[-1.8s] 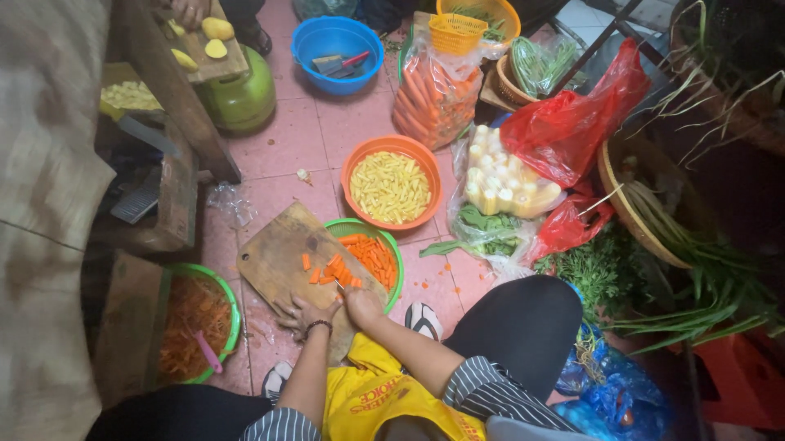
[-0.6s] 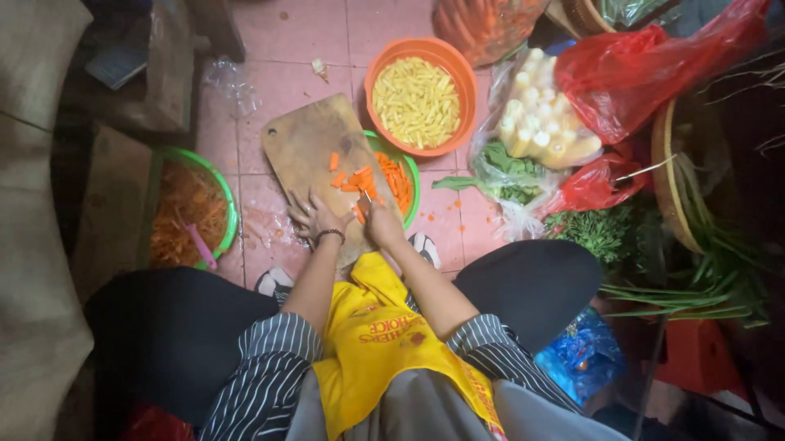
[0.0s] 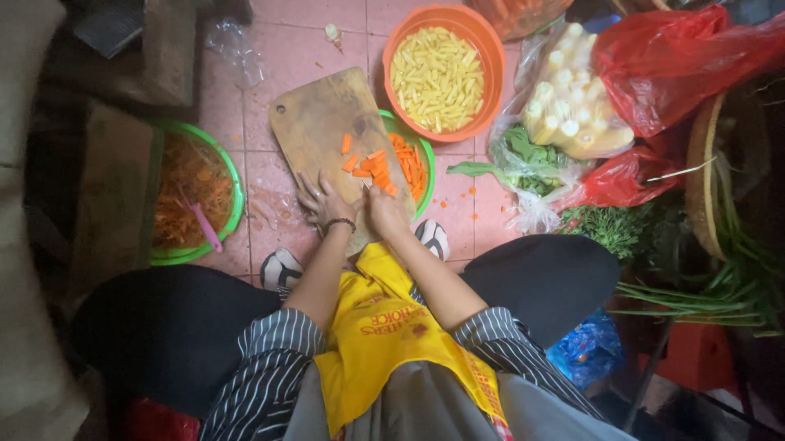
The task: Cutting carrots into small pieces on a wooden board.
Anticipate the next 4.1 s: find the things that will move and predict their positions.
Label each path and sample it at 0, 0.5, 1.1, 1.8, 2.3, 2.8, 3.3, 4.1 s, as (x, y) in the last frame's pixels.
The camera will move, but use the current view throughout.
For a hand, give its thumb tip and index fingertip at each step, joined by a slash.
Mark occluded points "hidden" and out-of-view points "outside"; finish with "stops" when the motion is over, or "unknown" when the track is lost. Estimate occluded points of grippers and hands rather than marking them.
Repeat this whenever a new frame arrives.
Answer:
kitchen knife: (369, 186) (381, 178) (394, 182) (356, 213) (372, 188) (370, 190) (417, 176) (387, 179)
left hand: (364, 201)/(320, 169) (361, 200)/(326, 171) (365, 179)/(358, 165) (343, 180)/(341, 174) (358, 198)/(361, 193) (365, 198)/(363, 197) (396, 201)/(389, 181) (364, 196)/(361, 189)
right hand: (373, 199)/(376, 193) (382, 186)/(392, 178) (395, 193)/(405, 186) (363, 223)/(367, 211) (377, 199)/(380, 199) (373, 202)/(378, 201) (416, 185)/(427, 177) (390, 189)/(395, 183)

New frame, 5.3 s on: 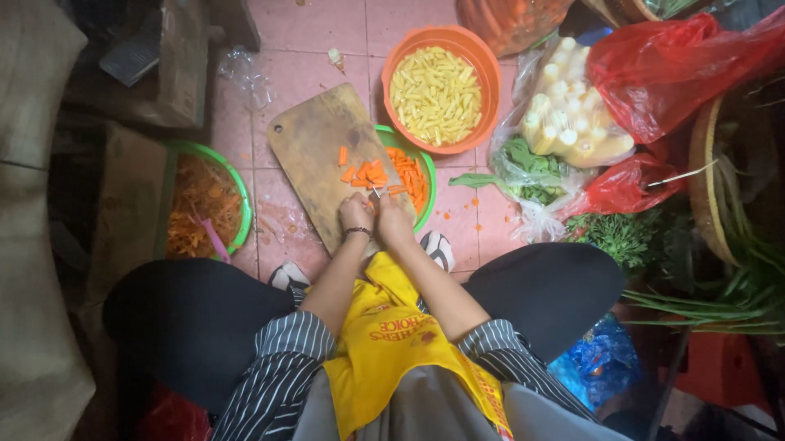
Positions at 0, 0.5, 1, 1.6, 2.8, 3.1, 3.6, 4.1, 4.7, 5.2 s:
kitchen knife: (374, 196) (378, 199) (370, 205) (391, 208) (387, 212) (384, 212) (387, 219) (383, 223) (384, 220) (387, 226)
pile of carrot chunks: (367, 175) (367, 175) (367, 175) (367, 175) (367, 175) (367, 175) (367, 175) (367, 175) (367, 175) (382, 199)
left hand: (367, 208)/(365, 203) (364, 207)/(366, 206) (366, 202)/(365, 207) (357, 199)/(357, 185) (368, 221)/(368, 214) (374, 221)/(372, 215) (372, 227)/(372, 223) (378, 221)/(376, 224) (375, 219)/(365, 215) (374, 208)/(373, 203)
right hand: (380, 207)/(383, 202) (384, 206)/(385, 203) (379, 205)/(373, 209) (393, 219)/(397, 212) (391, 220)/(394, 219) (387, 221)/(388, 215) (391, 229)/(395, 225) (388, 232)/(391, 229) (386, 231)/(392, 228) (388, 237)/(394, 229)

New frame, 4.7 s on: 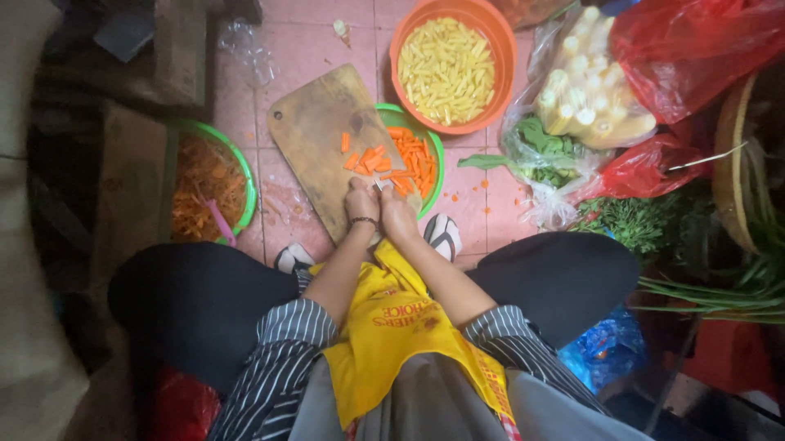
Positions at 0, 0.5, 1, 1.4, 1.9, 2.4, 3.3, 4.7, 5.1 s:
kitchen knife: (378, 187) (382, 193) (402, 177) (391, 185) (385, 184) (387, 185) (385, 191) (380, 195) (389, 194)
left hand: (371, 188)/(361, 184) (369, 176)/(368, 170) (371, 202)/(377, 197) (374, 196)/(373, 192) (376, 199)/(376, 192) (371, 194)/(372, 193) (364, 175)/(367, 170) (377, 191)/(374, 196) (364, 186)/(363, 193)
right hand: (380, 198)/(386, 195) (382, 204)/(389, 197) (402, 186)/(409, 184) (392, 187)/(398, 195) (388, 198)/(392, 193) (389, 195)/(392, 193) (389, 200)/(395, 194) (386, 196)/(388, 199) (393, 203)/(399, 199)

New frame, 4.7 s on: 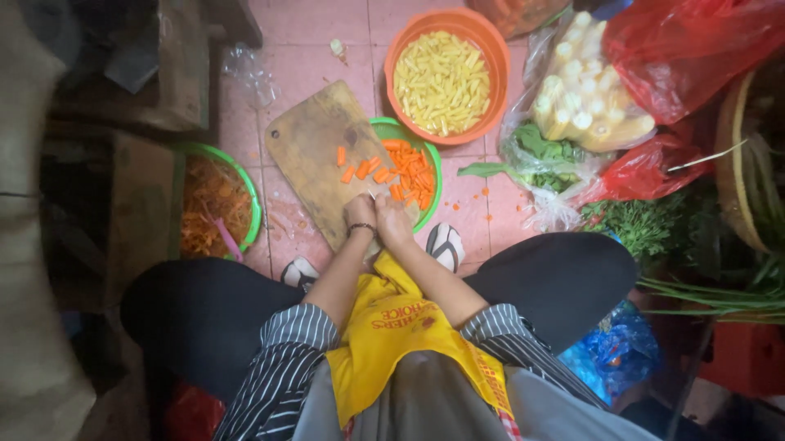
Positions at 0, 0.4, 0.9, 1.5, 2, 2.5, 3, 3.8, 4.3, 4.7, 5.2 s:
carrot piece: (341, 156) (341, 156) (341, 156) (341, 156) (341, 156) (341, 156) (339, 177) (365, 203) hidden hidden hidden
left hand: (372, 197)/(370, 201) (360, 192)/(359, 199) (355, 197)/(354, 193) (366, 205)/(363, 200) (361, 200)/(357, 195) (359, 192)/(355, 194) (340, 177)/(341, 180) (363, 205)/(364, 202) (366, 199)/(365, 200) (379, 181)/(383, 167) (362, 206)/(367, 199)
right hand: (378, 201)/(381, 203) (386, 208)/(393, 203) (386, 208)/(391, 206) (375, 205)/(375, 196) (374, 205)/(378, 203) (380, 211)/(386, 206) (383, 209)/(388, 206) (374, 204)/(379, 202) (378, 207)/(378, 200) (374, 222)/(380, 214) (386, 203)/(392, 200)

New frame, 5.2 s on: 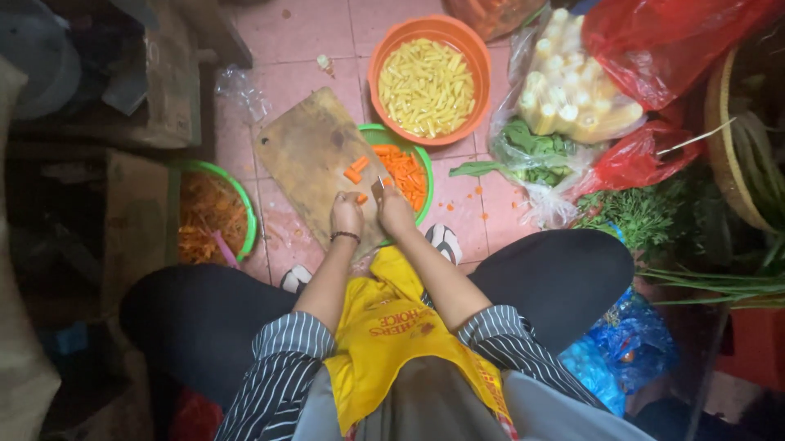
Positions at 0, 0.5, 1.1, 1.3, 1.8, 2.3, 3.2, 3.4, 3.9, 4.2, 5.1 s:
kitchen knife: (378, 189) (375, 191) (367, 195) (369, 196) (366, 196) (365, 199) (374, 211) (372, 202) (365, 202) (364, 193) (363, 196)
left hand: (357, 204)/(362, 197) (363, 208)/(362, 200) (364, 203)/(363, 201) (362, 201)/(363, 199) (363, 202)/(364, 206) (359, 202)/(361, 205) (359, 202)/(353, 198) (360, 214)/(357, 204) (360, 204)/(361, 205) (353, 199)/(358, 202) (350, 177)/(349, 171)
right hand: (381, 198)/(386, 195) (378, 199)/(384, 196) (374, 205)/(375, 200) (376, 203)/(380, 201) (368, 202)/(372, 199) (368, 207)/(373, 204) (378, 219)/(383, 217) (377, 208)/(382, 209) (367, 208)/(372, 204) (370, 200)/(373, 200) (368, 206)/(373, 200)

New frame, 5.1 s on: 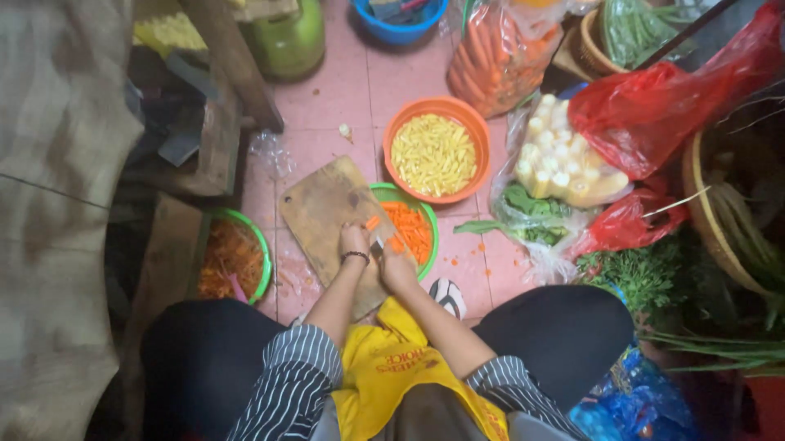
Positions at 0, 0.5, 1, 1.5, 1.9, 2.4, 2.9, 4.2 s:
wooden cutting board: (341, 232) (341, 232) (341, 232) (341, 232) (341, 232) (341, 232) (337, 235) (319, 249)
pile of carrot chunks: (370, 223) (364, 235) (375, 254) (372, 255) (370, 256) hidden hidden hidden
left hand: (366, 230)/(365, 225) (365, 236)/(364, 226) (376, 253)/(371, 250) (368, 244)/(372, 253) (370, 257)/(368, 255) (372, 259)/(371, 262) (338, 255)/(291, 255) (293, 265)/(287, 267)

